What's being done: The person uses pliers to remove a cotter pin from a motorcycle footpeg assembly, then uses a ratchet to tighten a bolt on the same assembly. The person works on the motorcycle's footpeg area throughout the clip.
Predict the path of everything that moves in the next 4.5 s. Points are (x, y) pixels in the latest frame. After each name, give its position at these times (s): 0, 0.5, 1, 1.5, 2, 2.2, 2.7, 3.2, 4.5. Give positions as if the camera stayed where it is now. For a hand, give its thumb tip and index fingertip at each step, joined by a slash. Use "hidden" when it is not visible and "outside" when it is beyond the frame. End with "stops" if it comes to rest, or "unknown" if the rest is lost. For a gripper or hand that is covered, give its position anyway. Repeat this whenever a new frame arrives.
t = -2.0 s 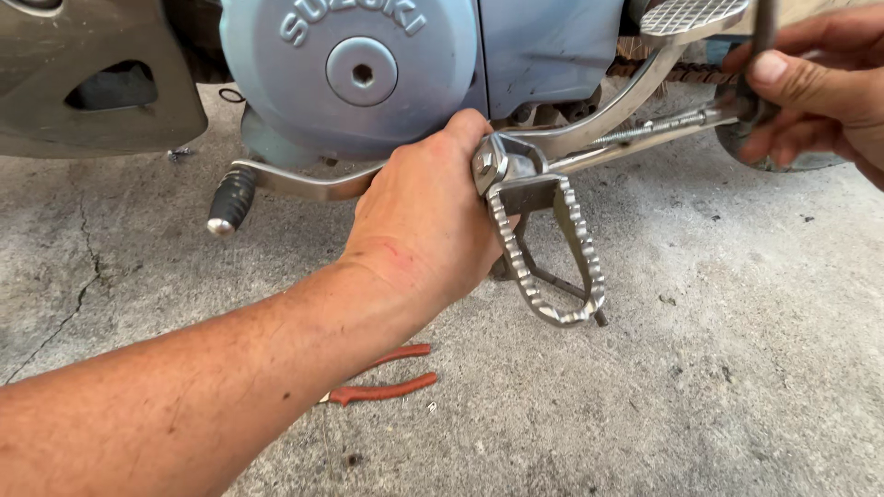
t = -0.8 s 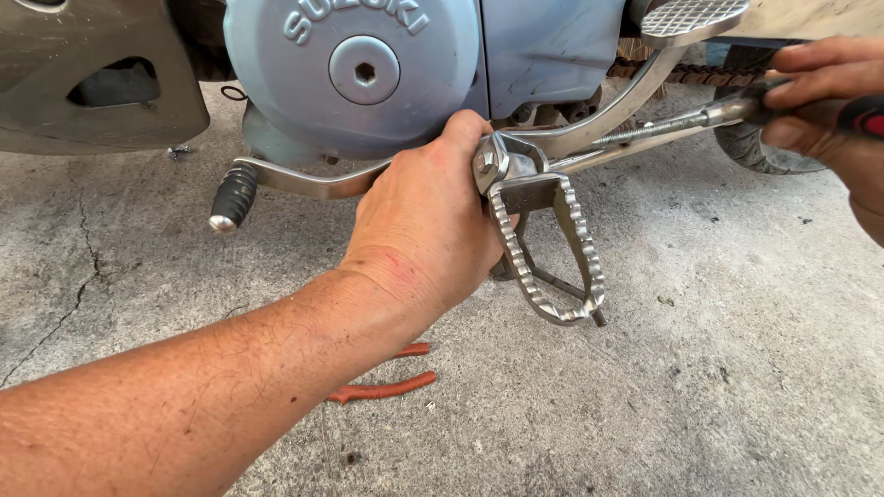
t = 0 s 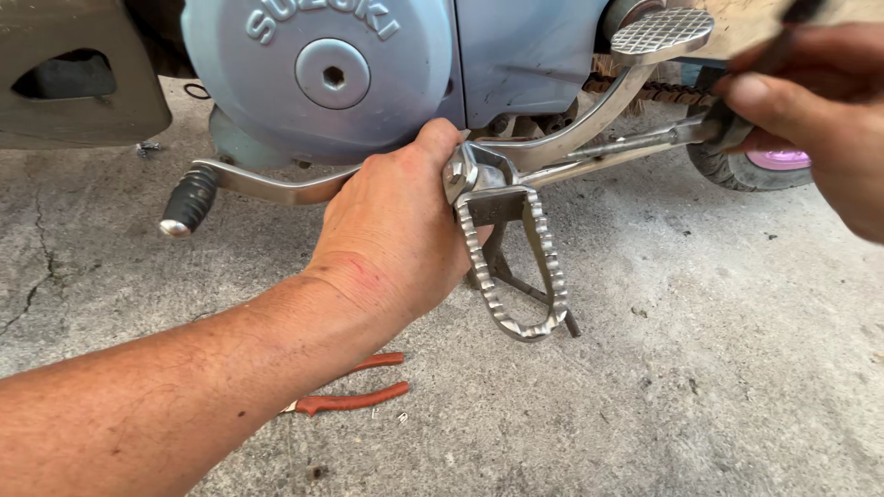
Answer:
ratchet wrench with red and black handle and extension bar: (757, 80) (771, 97) (740, 84) (740, 74) (769, 61) (741, 72) (765, 63) (762, 71) (728, 53)
left hand: (484, 217)/(459, 154) (470, 220)/(457, 148) (470, 248)/(451, 172) (473, 243)/(455, 162) (482, 236)/(456, 164) (471, 231)/(454, 152) (472, 225)/(444, 167) (478, 233)/(442, 168) (470, 232)/(451, 169)
right hand: (747, 83)/(740, 67) (732, 97)/(723, 75) (734, 111)/(725, 106) (730, 92)/(729, 90) (740, 77)/(737, 73) (730, 89)/(727, 86) (741, 79)/(740, 73) (728, 107)/(728, 91) (744, 73)/(728, 82)

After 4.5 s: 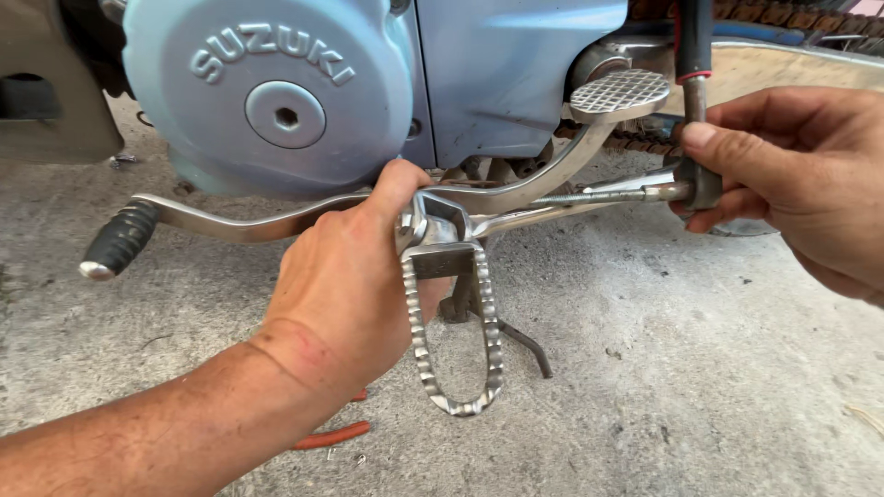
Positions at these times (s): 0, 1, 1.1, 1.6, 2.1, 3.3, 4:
ratchet wrench with red and black handle and extension bar: (695, 110) (731, 199) (730, 165) (708, 147) (687, 130) (695, 142) (691, 137)
right hand: (709, 132)/(696, 138) (675, 200)/(674, 197) (678, 187)/(663, 162) (691, 175)/(679, 166) (681, 160)/(680, 155) (682, 180)/(678, 172) (679, 169)/(672, 157)

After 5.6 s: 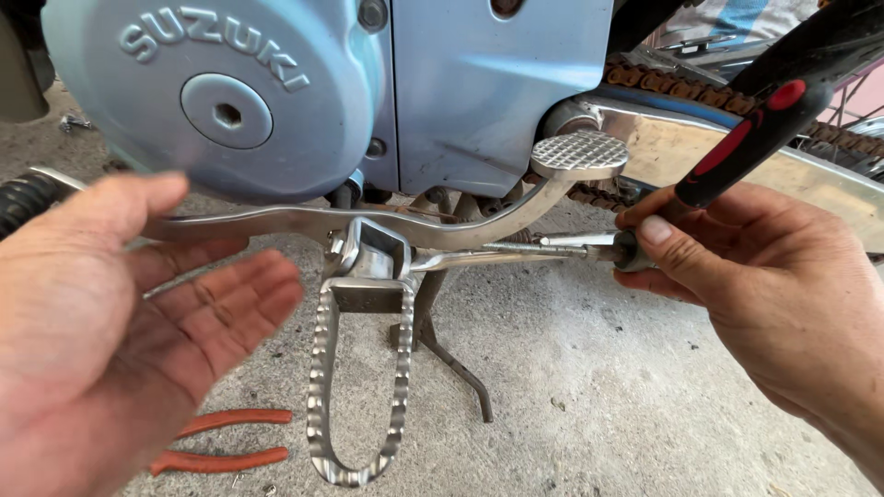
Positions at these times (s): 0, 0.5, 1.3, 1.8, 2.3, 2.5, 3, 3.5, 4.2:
ratchet wrench with red and black handle and extension bar: (673, 210) (684, 191) (701, 179) (691, 197) (688, 216) (688, 199) (707, 194) (699, 202) (702, 207)
left hand: (179, 183)/(238, 234) (174, 191)/(233, 220) (220, 186)/(326, 202) (271, 199)/(356, 221) (217, 201)/(300, 224) (212, 211)/(280, 233) (215, 200)/(290, 231) (229, 209)/(302, 231) (226, 214)/(289, 233)
right hand: (655, 239)/(640, 226) (668, 218)/(646, 207) (675, 205)/(658, 195) (671, 214)/(650, 215) (666, 240)/(648, 219) (674, 230)/(650, 222) (678, 210)/(660, 202) (675, 226)/(646, 236) (687, 227)/(658, 242)

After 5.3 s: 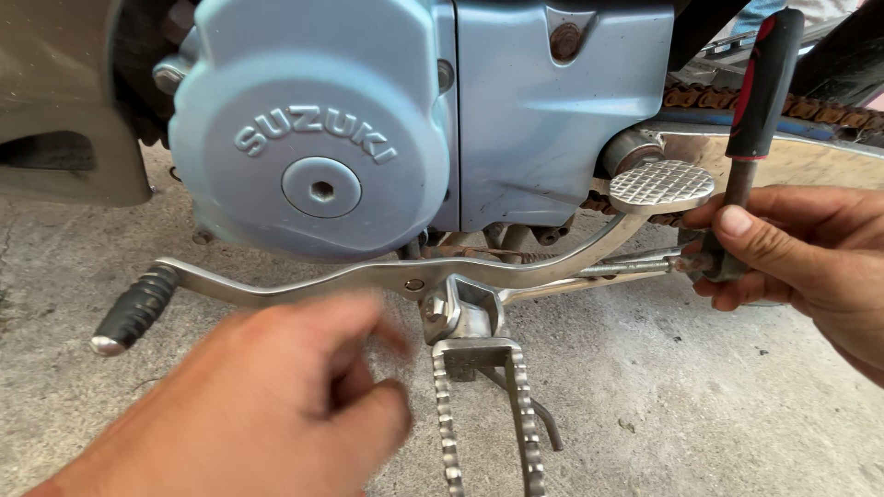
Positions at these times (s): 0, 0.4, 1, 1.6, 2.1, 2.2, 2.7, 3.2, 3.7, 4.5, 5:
ratchet wrench with red and black handle and extension bar: (736, 191) (732, 192) (717, 201) (749, 225) (762, 228) (767, 248) (745, 203) (722, 193) (769, 246) (744, 208) (744, 239)
left hand: (377, 390)/(376, 360) (433, 344)/(423, 293) (438, 358)/(437, 305) (457, 351)/(444, 289) (455, 347)/(437, 296) (456, 344)/(437, 296) (457, 358)/(445, 292) (420, 339)/(417, 287) (424, 333)/(414, 290) (423, 350)/(418, 262) (380, 390)/(376, 311)
right hand: (725, 216)/(695, 228) (718, 217)/(688, 225) (710, 231)/(691, 240) (718, 244)/(693, 235) (726, 236)/(704, 227) (726, 248)/(705, 233) (721, 225)/(702, 220) (712, 215)/(700, 224) (728, 247)/(714, 233) (718, 237)/(700, 217) (708, 241)/(693, 230)

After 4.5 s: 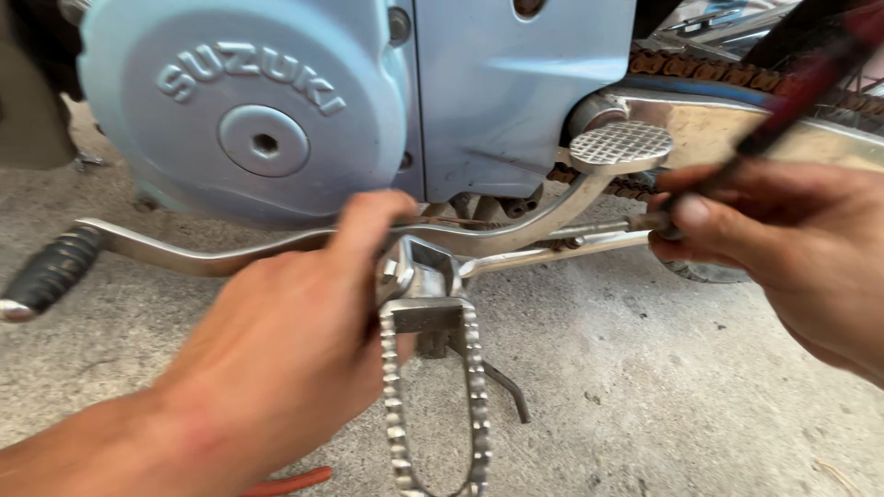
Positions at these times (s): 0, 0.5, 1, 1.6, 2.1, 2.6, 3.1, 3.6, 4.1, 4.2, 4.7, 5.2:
ratchet wrench with red and black handle and extension bar: (716, 179) (714, 210) (680, 166) (678, 167) (726, 193) (686, 144) (721, 169) (705, 156) (715, 164) (700, 159) (728, 213) (686, 174)
left hand: (386, 330)/(381, 238) (342, 373)/(339, 292) (365, 371)/(368, 308) (383, 375)/(375, 310) (355, 279)/(371, 304) (350, 263)/(359, 281) (337, 249)/(350, 282) (335, 240)/(347, 283) (346, 237)/(350, 272) (345, 239)/(349, 274) (333, 243)/(346, 274) (328, 241)/(334, 278)
right hand: (690, 210)/(672, 190) (678, 212)/(664, 202) (688, 206)/(667, 209) (685, 202)/(663, 204) (695, 211)/(674, 202) (691, 186)/(664, 170) (691, 200)/(671, 189) (693, 186)/(671, 185) (687, 186)/(670, 183) (677, 180)/(664, 190) (688, 214)/(661, 199) (674, 202)/(653, 230)

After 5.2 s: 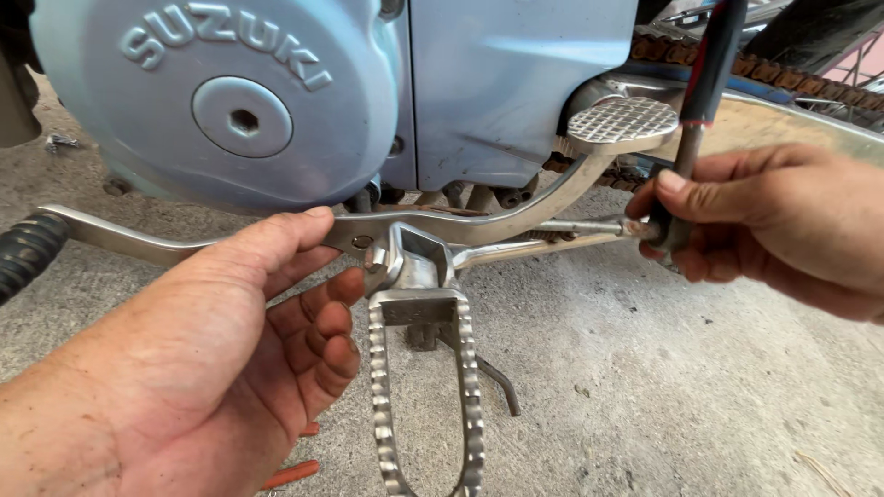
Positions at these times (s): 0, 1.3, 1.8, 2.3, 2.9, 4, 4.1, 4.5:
ratchet wrench with red and black handle and extension bar: (685, 159) (711, 165) (697, 133) (693, 133) (705, 124) (730, 203) (723, 195) (710, 133)
left hand: (313, 222)/(319, 263) (305, 209)/(319, 251) (304, 204)/(321, 237) (248, 222)/(319, 248) (253, 225)/(331, 249) (249, 223)/(327, 245) (245, 219)/(324, 242) (261, 229)/(329, 246)
right hand: (672, 188)/(649, 217) (685, 188)/(658, 179) (681, 163)/(652, 179) (691, 167)/(657, 185) (695, 144)/(669, 182) (685, 211)/(663, 185) (673, 204)/(656, 175) (693, 167)/(666, 177)

